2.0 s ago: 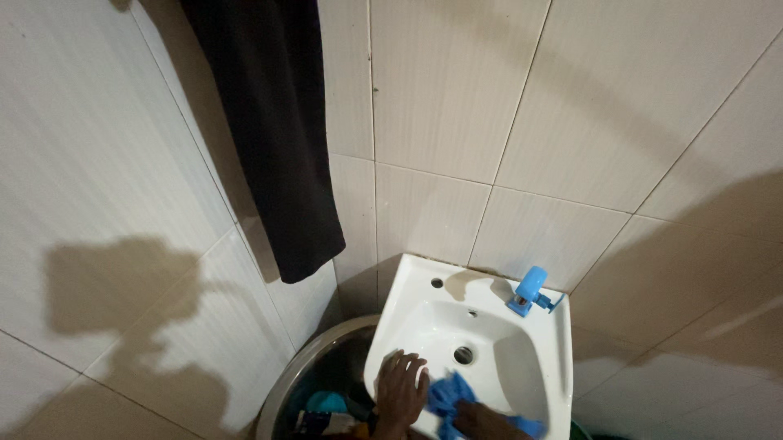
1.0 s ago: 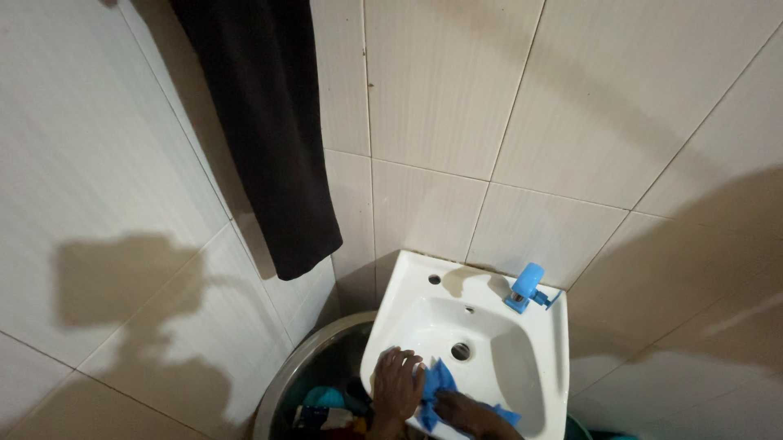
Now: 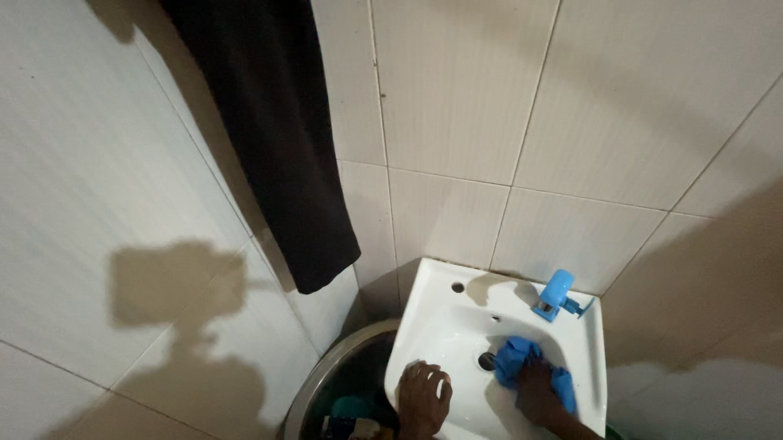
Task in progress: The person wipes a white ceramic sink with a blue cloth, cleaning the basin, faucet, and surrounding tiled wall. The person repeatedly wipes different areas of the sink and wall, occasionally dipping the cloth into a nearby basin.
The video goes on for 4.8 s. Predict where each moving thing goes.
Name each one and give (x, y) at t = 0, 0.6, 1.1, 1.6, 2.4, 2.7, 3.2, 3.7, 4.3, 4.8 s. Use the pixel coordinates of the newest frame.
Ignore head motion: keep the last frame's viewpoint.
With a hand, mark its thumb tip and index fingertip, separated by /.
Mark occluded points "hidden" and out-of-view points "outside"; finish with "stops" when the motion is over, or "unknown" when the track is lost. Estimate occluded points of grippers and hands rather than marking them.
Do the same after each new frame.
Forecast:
blue cloth: (526, 365) (444, 377) (445, 344) (441, 342) (482, 336) (459, 331) (453, 358) (459, 338) (448, 326) (513, 331)
left hand: (446, 380)/(443, 377) (443, 378)/(433, 351) (444, 375)/(434, 353) (439, 371)/(430, 351) (442, 372)/(433, 351) (438, 370)/(431, 350) (442, 375)/(435, 357) stops
right hand: (517, 398)/(519, 365) (442, 412)/(436, 400) (431, 376)/(426, 369) (430, 338)/(420, 340) (491, 310)/(494, 304) (444, 347)/(453, 336) (435, 392)/(433, 361) (436, 371)/(439, 355) (443, 315)/(442, 307) (514, 318)/(517, 303)

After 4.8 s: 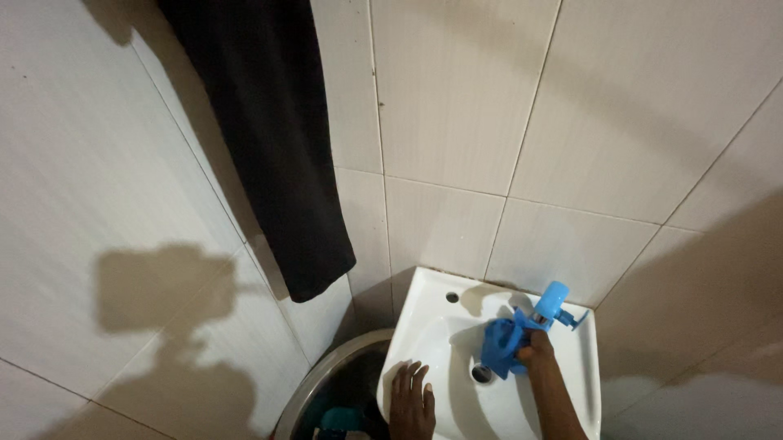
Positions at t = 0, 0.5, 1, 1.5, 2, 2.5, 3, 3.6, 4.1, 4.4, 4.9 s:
blue cloth: (504, 343) (438, 330) (439, 349) (514, 350) (477, 335) (448, 328) (431, 298) (441, 300) (448, 303) (444, 307) (441, 344)
right hand: (505, 330)/(509, 315) (439, 316)/(438, 304) (442, 324)/(439, 322) (530, 333)/(524, 321) (488, 306)/(482, 305) (450, 312)/(451, 307) (436, 316)/(437, 297) (442, 292)/(444, 285) (446, 293)/(445, 288) (444, 294)/(448, 286) (439, 343)/(439, 327)

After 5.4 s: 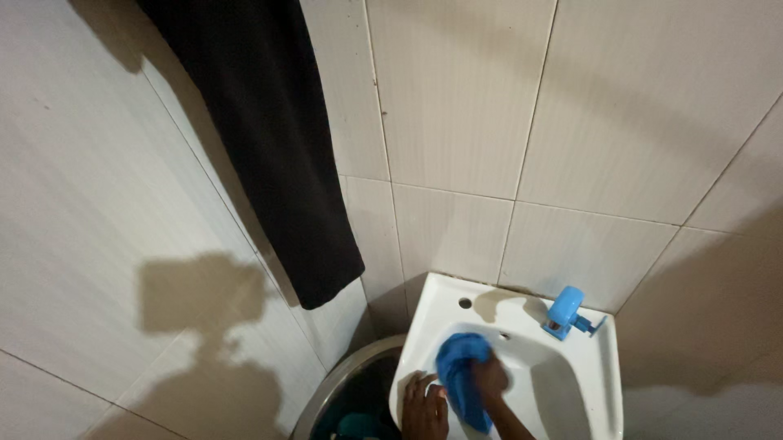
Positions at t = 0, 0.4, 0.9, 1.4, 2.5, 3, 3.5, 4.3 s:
blue cloth: (462, 373) (504, 365) (495, 366) (498, 352) (488, 359) (486, 353) (483, 356) (494, 359)
right hand: (469, 347)/(477, 336) (520, 344)/(526, 345) (516, 348)/(512, 349) (510, 333)/(520, 336) (509, 334)/(506, 340) (485, 340)/(507, 338) (505, 338)/(507, 342) (509, 341)/(516, 339)

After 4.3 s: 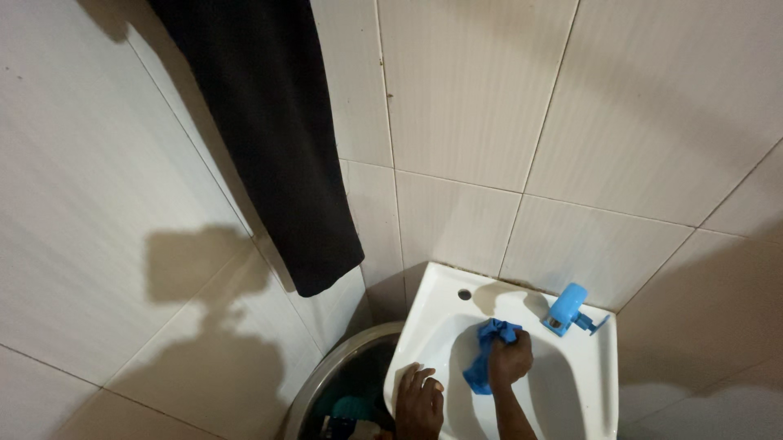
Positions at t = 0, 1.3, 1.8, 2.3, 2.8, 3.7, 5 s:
blue cloth: (488, 350) (490, 351) (456, 353) (456, 378) (481, 354) (537, 413) (547, 385)
left hand: (436, 389)/(437, 387) (437, 389)/(437, 387) (434, 383)/(428, 365) (431, 387)/(426, 365) (430, 386)/(430, 374) (431, 391)/(433, 382) (433, 389)/(432, 381)
right hand: (504, 332)/(511, 331) (497, 333)/(514, 312) (434, 338)/(439, 314) (419, 398)/(419, 372) (460, 373)/(458, 351) (532, 431)/(529, 414) (555, 412)/(553, 383)

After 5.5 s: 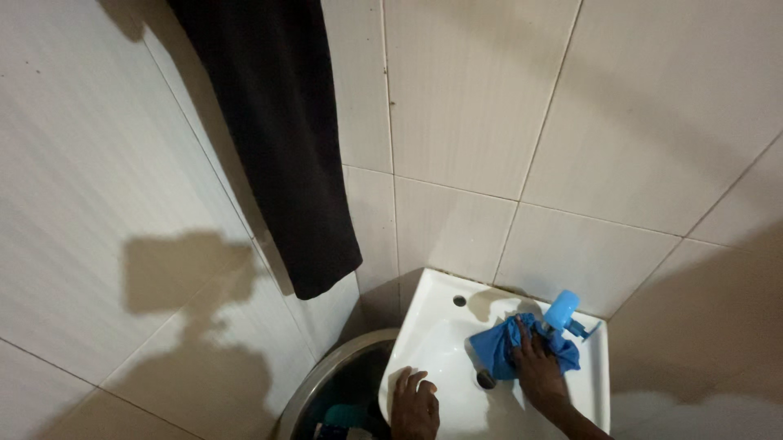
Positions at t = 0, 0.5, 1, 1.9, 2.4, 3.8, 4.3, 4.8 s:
blue cloth: (511, 346) (466, 320) (485, 332) (479, 406) (479, 370) (464, 388) (473, 387) (525, 405)
right hand: (524, 363)/(521, 349) (443, 342)/(442, 302) (483, 339)/(471, 307) (460, 419)/(456, 391) (437, 382)/(444, 356) (423, 387)/(422, 364) (427, 388)/(432, 360) (489, 403)/(498, 378)

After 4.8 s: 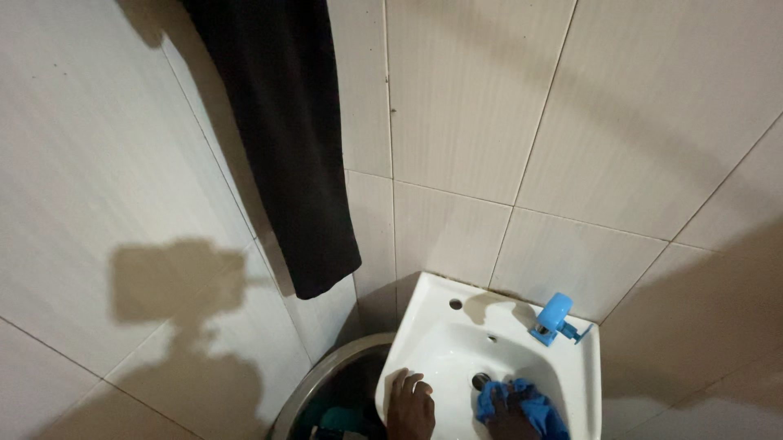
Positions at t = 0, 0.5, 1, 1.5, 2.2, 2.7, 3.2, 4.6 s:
blue cloth: (520, 403) (489, 380) (449, 402) (438, 350) (517, 334) (509, 414) (517, 408) outside
left hand: (426, 395)/(428, 390) (429, 388)/(429, 383) (430, 385)/(419, 365) (429, 382)/(416, 362) (423, 390)/(419, 376) (424, 392)/(421, 379) (424, 390)/(422, 379) (430, 388)/(426, 386)
right hand: (484, 402)/(493, 378) (454, 376)/(449, 349) (418, 392)/(415, 367) (424, 364)/(414, 341) (515, 361)/(500, 325) (503, 421)/(501, 393) (489, 402)/(500, 376) outside/(494, 418)

